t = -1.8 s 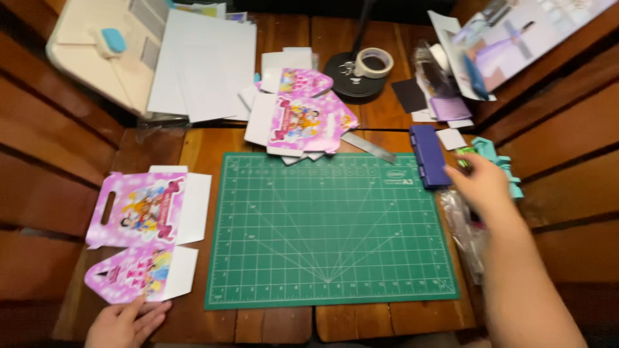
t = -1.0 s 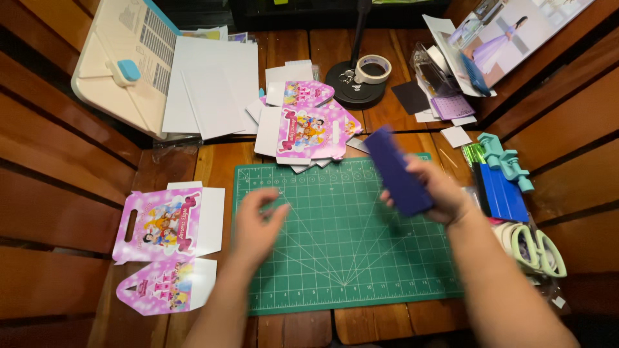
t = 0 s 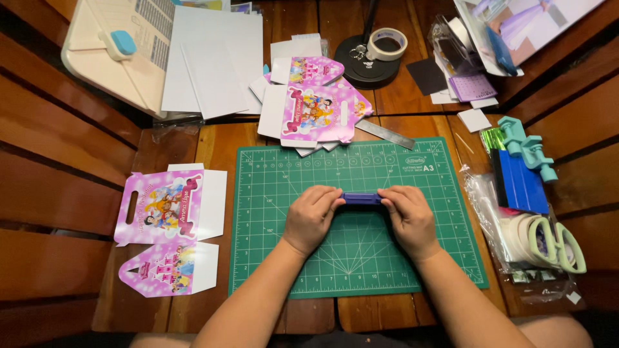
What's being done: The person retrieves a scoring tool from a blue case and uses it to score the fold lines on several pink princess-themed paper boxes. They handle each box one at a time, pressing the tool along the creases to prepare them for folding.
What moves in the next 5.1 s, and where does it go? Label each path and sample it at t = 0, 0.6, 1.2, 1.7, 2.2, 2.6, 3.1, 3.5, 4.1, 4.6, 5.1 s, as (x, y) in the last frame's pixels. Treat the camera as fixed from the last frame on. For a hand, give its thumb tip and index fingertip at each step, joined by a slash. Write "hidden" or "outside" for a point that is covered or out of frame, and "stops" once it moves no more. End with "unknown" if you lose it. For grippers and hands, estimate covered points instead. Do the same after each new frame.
dark blue plastic tool case: (361, 199) (357, 206) (349, 203) (337, 199) (332, 204) (327, 198) (333, 193) (329, 189) (332, 191) (339, 192) (328, 200)
silver pen-shaped scoring knife: hidden hidden hidden hidden hidden (337, 195) (342, 189) (337, 188) (353, 187) (395, 183) (370, 211)
left hand: (343, 201)/(342, 194) (346, 225)/(341, 198) (342, 228)/(314, 167) (337, 175)/(301, 158) (329, 184)/(310, 160) (302, 190)/(284, 172) (323, 204)/(301, 184) (325, 207)/(326, 200) (328, 212)/(324, 210) (324, 222)/(328, 216) (297, 205)/(296, 195)
right hand: (382, 201)/(378, 192) (377, 221)/(380, 219) (377, 190)/(380, 189) (360, 206)/(358, 201) (355, 222)/(354, 213) (366, 203)/(364, 194) (360, 189)/(359, 185) (340, 196)/(346, 195) (361, 193)/(349, 198) (383, 191)/(384, 189) (354, 214)/(357, 212)

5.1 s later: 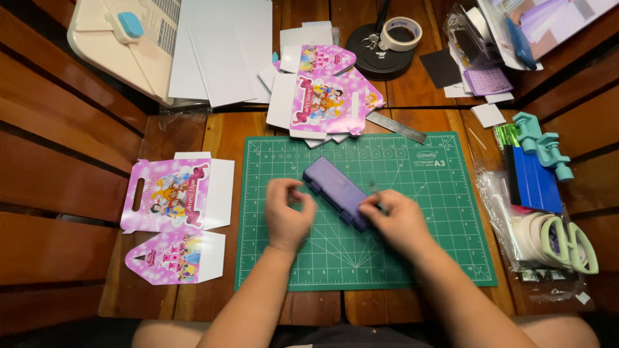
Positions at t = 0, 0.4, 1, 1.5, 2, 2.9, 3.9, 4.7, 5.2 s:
dark blue plastic tool case: (338, 192) (341, 192) (356, 182) (354, 182) (369, 169) (446, 104) stops
silver pen-shaped scoring knife: (379, 205) (360, 210) (370, 203) (378, 198) hidden hidden (442, 168) (442, 203) (441, 205)
left hand: (305, 197)/(305, 187) (319, 198)/(330, 176) (335, 196)/(339, 175) (334, 196)/(337, 177) (330, 187)/(318, 160) (311, 177)/(307, 166) (302, 168)/(298, 165) (285, 114)/(258, 102) (323, 143)/(313, 115)
right hand: (363, 207)/(366, 206) (348, 225)/(358, 205) (379, 204)/(379, 181) (381, 206)/(377, 183) (393, 193)/(391, 167) (469, 114)/(482, 76) (455, 177)/(452, 165) (432, 179)/(422, 175) (427, 182)/(419, 178)

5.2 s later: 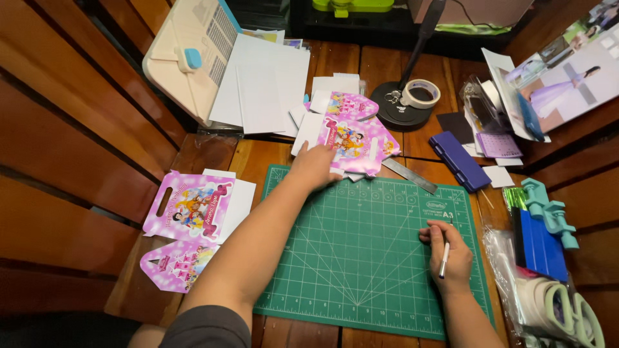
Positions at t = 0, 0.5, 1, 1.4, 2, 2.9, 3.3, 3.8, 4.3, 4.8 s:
silver pen-shaped scoring knife: (446, 252) (445, 254) (444, 241) (430, 236) (425, 205) (414, 184) (462, 196) (428, 238) (415, 227) (427, 227)
pink princess paper box template: (343, 135) (346, 139) (369, 203) (377, 251) (413, 252) (400, 230) (398, 230) (404, 223) (408, 218) (406, 215)
left hand: (340, 178)/(334, 153) (333, 173)/(329, 170) (376, 254)/(376, 251) (376, 262)/(373, 261) (339, 282)/(349, 252) (361, 275)/(362, 254) (359, 284)/(362, 251) (371, 282)/(367, 250) (379, 276)/(372, 247) (374, 271)/(368, 242)
right hand: (434, 228)/(427, 223) (433, 227)/(426, 224) (428, 225)/(429, 212) (420, 244)/(419, 216) (431, 207)/(412, 199) (418, 190)/(403, 179) (450, 164)/(455, 180) (405, 221)/(400, 215) (390, 212)/(388, 207) (402, 215)/(400, 208)

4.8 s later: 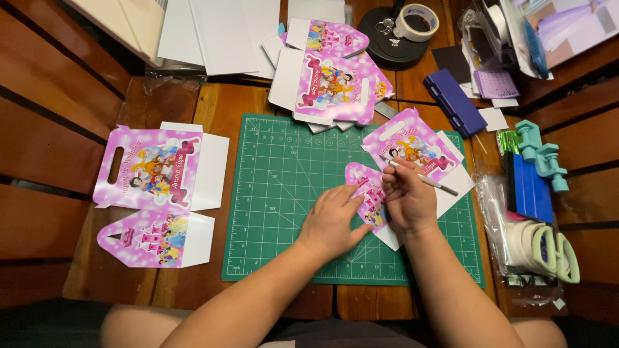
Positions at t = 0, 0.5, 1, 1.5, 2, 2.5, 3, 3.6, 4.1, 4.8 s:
silver pen-shaped scoring knife: (425, 180) (411, 193) (396, 201) (399, 204) (395, 188) (386, 192) (383, 195) stops
left hand: (369, 229)/(362, 199) (349, 192)/(349, 179) (353, 193)/(346, 193) (357, 199)/(351, 201) (354, 208)/(355, 189) (356, 201)/(352, 183) (354, 202)/(352, 179) stops
right hand: (398, 168)/(395, 160) (379, 188)/(381, 181) (369, 199)/(366, 191) (374, 204)/(371, 202) (372, 179)/(375, 173) (366, 179)/(365, 173) (364, 182)/(363, 175) stops

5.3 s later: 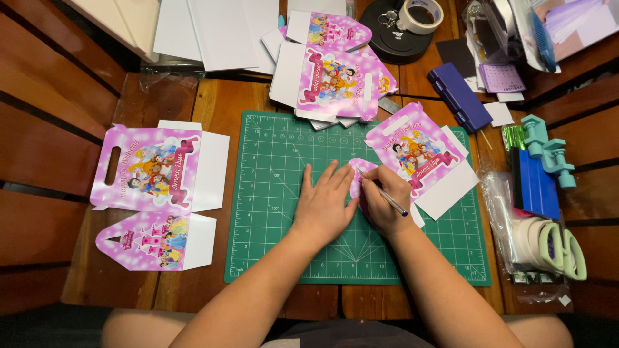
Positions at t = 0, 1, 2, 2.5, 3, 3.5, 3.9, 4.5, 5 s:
silver pen-shaped scoring knife: (387, 197) (389, 200) (392, 203) (393, 202) (428, 198) (462, 166) (466, 135) (414, 149) (423, 178)
pink princess paper box template: (408, 167) (408, 167) (409, 167) (409, 167) (407, 169) (400, 188) (402, 181) (369, 147) (363, 141)
left hand: (356, 200)/(353, 172) (357, 199)/(353, 172) (358, 199)/(352, 172) (358, 200)/(353, 173) (359, 203)/(353, 175) (358, 213)/(349, 181) (361, 219)/(356, 202) (365, 226)/(369, 210) (360, 217)/(363, 193)
right hand: (369, 180)/(364, 177) (369, 184)/(366, 182) (373, 187)/(370, 187) (375, 188)/(370, 187) (418, 169)/(409, 167) (442, 156)/(458, 151) (453, 142)/(454, 130) (388, 117)/(385, 123) (396, 168)/(391, 159)

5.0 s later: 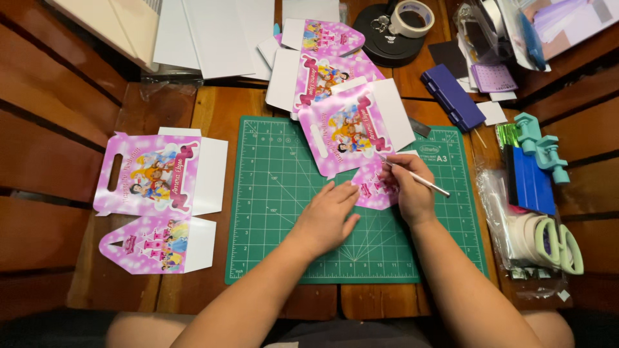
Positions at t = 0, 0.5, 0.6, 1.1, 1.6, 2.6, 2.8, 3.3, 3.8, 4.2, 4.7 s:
silver pen-shaped scoring knife: (418, 178) (415, 180) (416, 175) (407, 205) (404, 208) (404, 212) (403, 212) (403, 216) stops
right hand: (392, 168)/(387, 160) (387, 173)/(383, 167) (388, 169)/(386, 163) (379, 195)/(376, 189) (376, 196)/(375, 193) (376, 197)/(372, 194) (377, 197)/(372, 195) (379, 199)/(374, 198) (381, 201)/(375, 200) stops

